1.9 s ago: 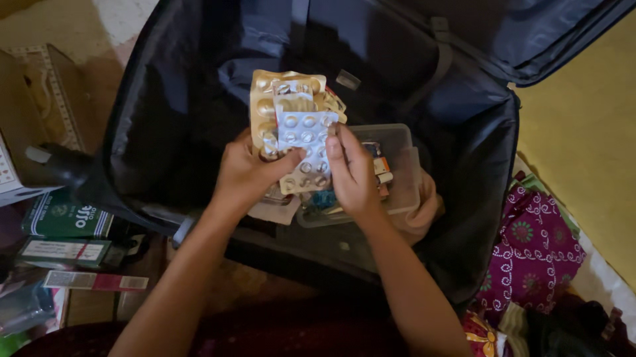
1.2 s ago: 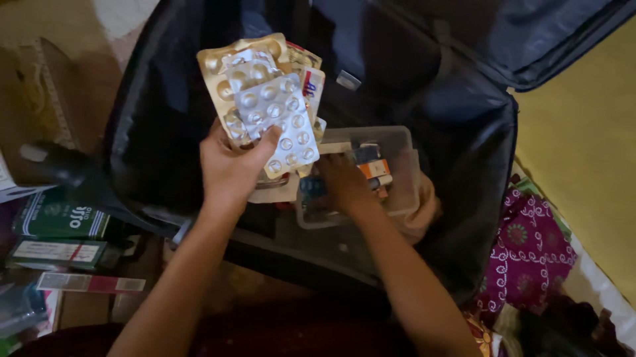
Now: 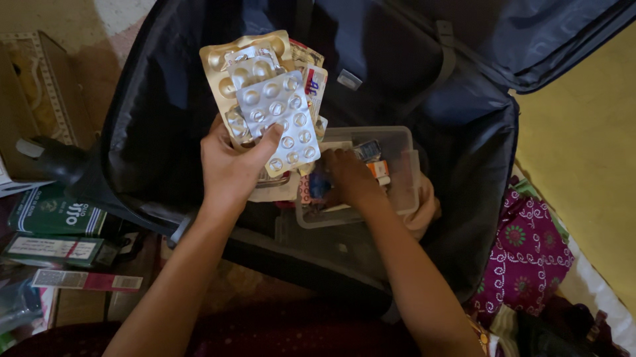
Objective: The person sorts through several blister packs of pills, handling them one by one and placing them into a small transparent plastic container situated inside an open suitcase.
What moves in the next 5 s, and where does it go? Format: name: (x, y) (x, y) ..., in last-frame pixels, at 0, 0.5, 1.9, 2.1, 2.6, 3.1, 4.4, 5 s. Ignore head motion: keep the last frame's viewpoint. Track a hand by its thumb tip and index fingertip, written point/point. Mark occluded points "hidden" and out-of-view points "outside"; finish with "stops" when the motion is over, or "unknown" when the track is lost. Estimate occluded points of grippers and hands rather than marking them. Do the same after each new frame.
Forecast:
stack of gold and silver blister packs: (264, 105) (265, 105) (278, 117) (281, 119) (281, 120) (278, 122) (263, 102) (256, 101)
salmon-pink blister pack: (306, 190) (306, 193) (367, 96) (330, 106) (326, 105) (316, 109) (230, 86) (215, 81)
blue blister pack: (318, 184) (317, 192) (362, 134) (316, 151) (299, 150) (288, 157) (251, 136) (234, 132)
silver blister pack of oblong tablets: (320, 175) (324, 173) (391, 122) (364, 134) (360, 133) (343, 133) (275, 103) (263, 96)
left hand: (278, 128)/(266, 110) (279, 127)/(266, 109) (290, 136)/(281, 121) (297, 144)/(293, 135) (285, 128)/(294, 130) (303, 149)/(293, 133) (270, 122)/(265, 111) (260, 116)/(254, 106)
right hand: (326, 201)/(324, 158) (328, 189)/(323, 162) (383, 127)/(375, 118) (352, 140)/(352, 125) (343, 139)/(347, 124) (331, 148)/(332, 126) (381, 121)/(382, 114) (373, 138)/(373, 132)

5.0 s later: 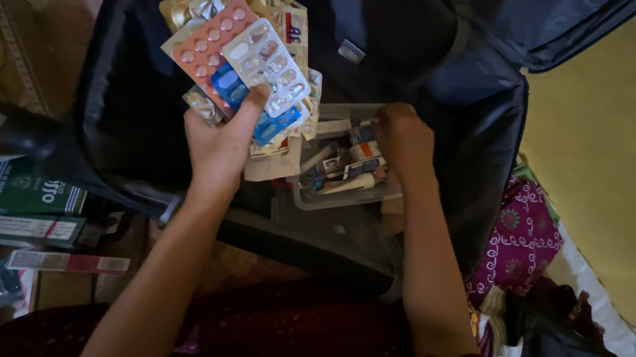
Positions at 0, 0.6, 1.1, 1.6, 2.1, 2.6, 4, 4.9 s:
right hand: (379, 121)/(379, 115) (336, 163)/(330, 162) (323, 166)/(322, 156) (317, 163)/(320, 144) (326, 184)/(312, 151) (326, 188)/(315, 152) (318, 168)/(318, 145) (324, 149)/(329, 143)

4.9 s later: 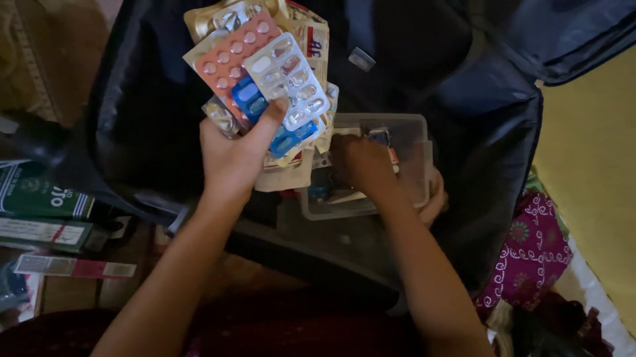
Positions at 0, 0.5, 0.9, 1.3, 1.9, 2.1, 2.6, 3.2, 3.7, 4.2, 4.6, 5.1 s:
small blue Topaz packet: (378, 137) (378, 137) (378, 137) (378, 137) (378, 137) (378, 137) (378, 137) (382, 141) (364, 137) (359, 142) (346, 146) (319, 172)
right hand: (332, 155)/(337, 149) (319, 202)/(307, 167) (327, 168)/(324, 152) (335, 148)/(331, 133) (338, 149)/(334, 139) (336, 162)/(335, 140) (383, 111)/(389, 121) (387, 147)/(394, 138) (372, 150)/(377, 125) (371, 151)/(371, 128) (363, 142)/(365, 129) (341, 157)/(336, 144)

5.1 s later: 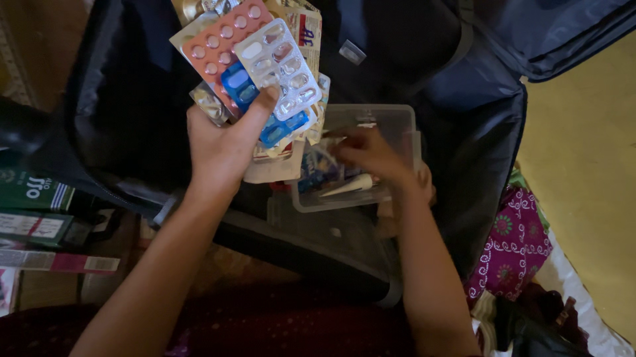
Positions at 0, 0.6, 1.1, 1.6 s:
right hand: (336, 150)/(330, 137) (311, 156)/(322, 147) (310, 181)/(319, 164) (371, 151)/(374, 134)

